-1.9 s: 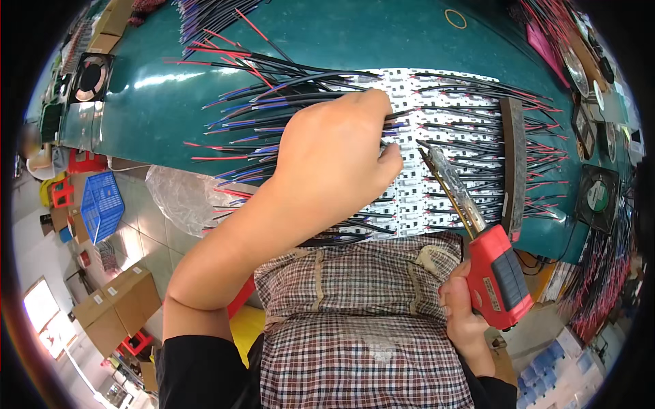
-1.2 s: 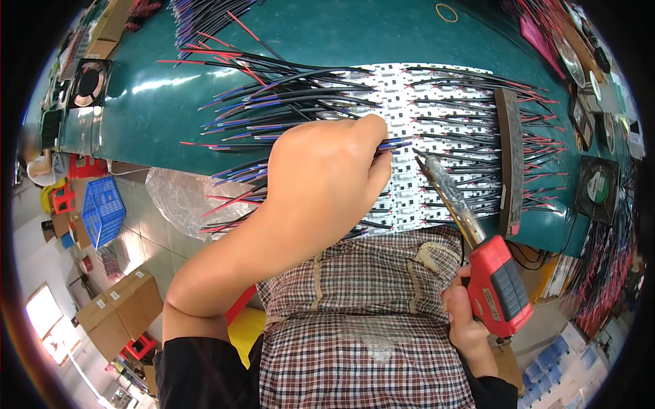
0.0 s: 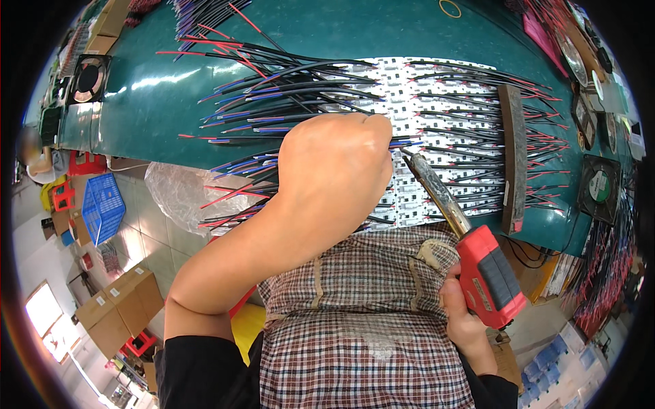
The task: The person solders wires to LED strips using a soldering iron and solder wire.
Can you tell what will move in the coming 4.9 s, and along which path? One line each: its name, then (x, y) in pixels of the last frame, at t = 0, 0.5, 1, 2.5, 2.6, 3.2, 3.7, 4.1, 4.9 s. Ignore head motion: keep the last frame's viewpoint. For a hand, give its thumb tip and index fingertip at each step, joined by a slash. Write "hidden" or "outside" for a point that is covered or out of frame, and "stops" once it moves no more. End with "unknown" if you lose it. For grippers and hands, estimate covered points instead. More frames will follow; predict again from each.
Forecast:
red soldering iron gun: (478, 252) (474, 248) (469, 246) (492, 255) (493, 255) (497, 266) (471, 258) (468, 255) (472, 260)
bunch of black wires with blue and red ends: (267, 166) (268, 162) hidden (271, 159) (270, 160) (269, 163) (273, 186) (277, 189) (277, 189)
right hand: (437, 286)/(446, 272) (435, 284)/(443, 268) (432, 281)/(440, 269) (449, 283)/(452, 281) (451, 283)/(454, 281) (455, 291)/(459, 278) (432, 294)/(440, 279) (429, 290)/(437, 276) (432, 294)/(441, 280)

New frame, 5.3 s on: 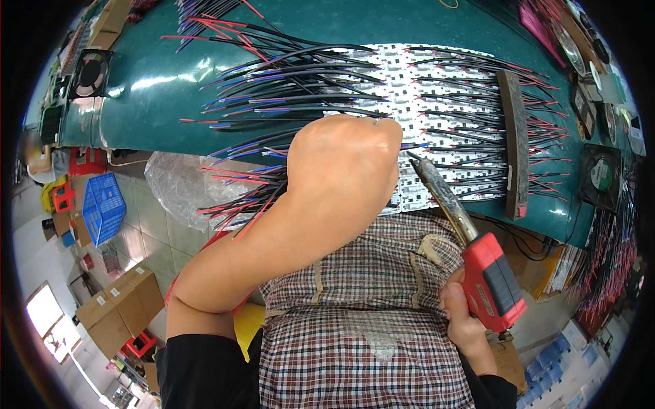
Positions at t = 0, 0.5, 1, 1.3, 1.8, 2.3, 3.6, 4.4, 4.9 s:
red soldering iron gun: (483, 257) (495, 258) (497, 276) (481, 267) (472, 262) (478, 268) (493, 270) (484, 285) (472, 275)
bunch of black wires with blue and red ends: (276, 179) (269, 175) (271, 191) (275, 191) (279, 193) (280, 194) (278, 188) (273, 197) (280, 196)
left hand: (383, 154)/(376, 150) (392, 142)/(377, 139) (386, 168)/(383, 164) (381, 173)/(380, 170) (382, 175)/(379, 173) (380, 175)/(379, 174) (387, 172)/(381, 165) (386, 188)/(383, 187) (385, 191)/(381, 194)
right hand: (439, 290)/(444, 279) (455, 285)/(459, 276) (454, 303)/(456, 290) (441, 302)/(447, 289) (437, 295)/(443, 280) (439, 300)/(446, 287) (454, 295)/(460, 278) (443, 313)/(449, 299) (436, 307)/(442, 295)

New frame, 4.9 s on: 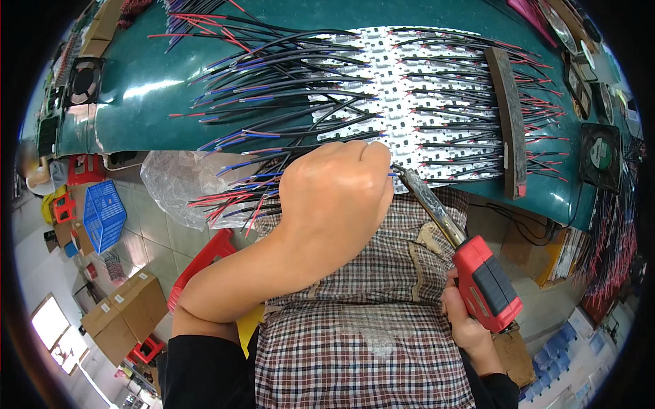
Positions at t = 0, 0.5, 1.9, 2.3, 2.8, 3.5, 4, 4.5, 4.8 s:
red soldering iron gun: (474, 261) (471, 261) (471, 266) (468, 270) (485, 272) (488, 276) (472, 271) (471, 277) (468, 269)
bunch of black wires with blue and red ends: (270, 184) (274, 185) (268, 180) (273, 183) (271, 184) (281, 183) stops
left hand: (377, 174)/(373, 176) (380, 173)/(373, 176) (377, 171)/(370, 166) (381, 174)/(371, 174) (382, 174)/(373, 171) (384, 182)/(382, 181) (383, 182)/(379, 184) (383, 186)/(377, 189) (382, 181)/(376, 184)

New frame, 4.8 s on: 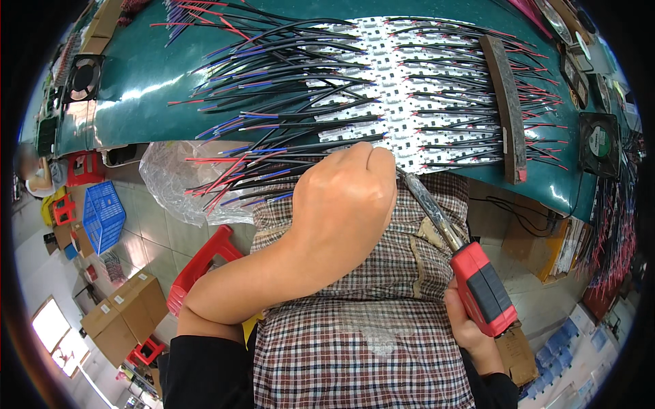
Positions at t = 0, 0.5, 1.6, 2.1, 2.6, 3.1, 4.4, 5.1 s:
red soldering iron gun: (471, 266) (469, 268) (473, 272) (472, 272) (513, 273) (583, 222) (572, 159) (518, 89)
bunch of black wires with blue and red ends: (283, 177) (283, 177) (282, 182) (278, 179) (273, 175) (268, 171) hidden hidden
right hand: (439, 298)/(446, 284) (439, 297)/(447, 282) (438, 300)/(446, 292) (438, 301)/(445, 291) (469, 294)/(469, 289) (539, 223)/(559, 204) (540, 149)/(579, 171) (502, 132)/(541, 115)

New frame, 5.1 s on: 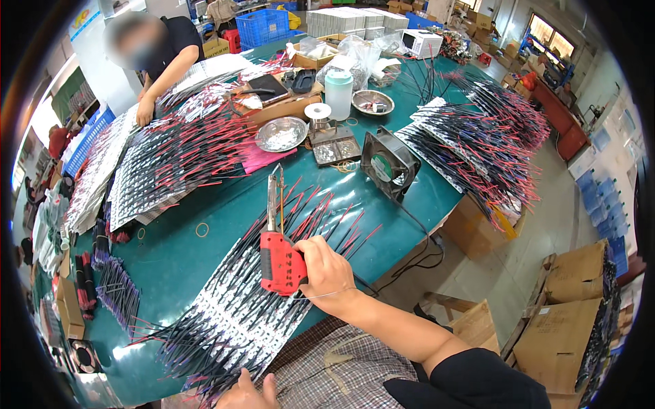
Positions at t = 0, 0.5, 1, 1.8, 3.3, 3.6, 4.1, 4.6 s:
red soldering iron gun: (278, 249) (278, 248) (296, 234) (305, 232) (301, 229) (301, 229) (311, 230) (310, 230)
left hand: (276, 377)/(255, 376) (266, 351)/(227, 331) (280, 340)/(259, 326) (259, 349)/(233, 336) (235, 339)/(224, 327) (245, 337)/(243, 316) (260, 315)/(232, 298) (245, 328)/(220, 323)
right hand: (302, 276)/(299, 248) (300, 277)/(298, 246) (303, 267)/(307, 236) (310, 263)/(316, 233) stops

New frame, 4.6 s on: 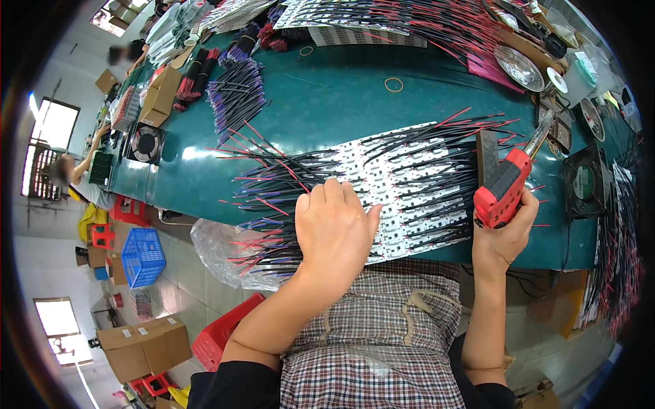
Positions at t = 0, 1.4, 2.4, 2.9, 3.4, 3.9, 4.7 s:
red soldering iron gun: (511, 174) (508, 172) (498, 166) (484, 164) (476, 163) (480, 162) (484, 162)
left hand: (372, 211)/(350, 187) (378, 174)/(346, 152) (366, 180)/(336, 147) (325, 205)/(305, 171) unknown
right hand: (483, 202)/(517, 182) (483, 203)/(515, 182) (481, 195)/(507, 173) (476, 196)/(497, 173) (464, 192)/(491, 172) (466, 193)/(493, 175) (472, 195)/(497, 174)

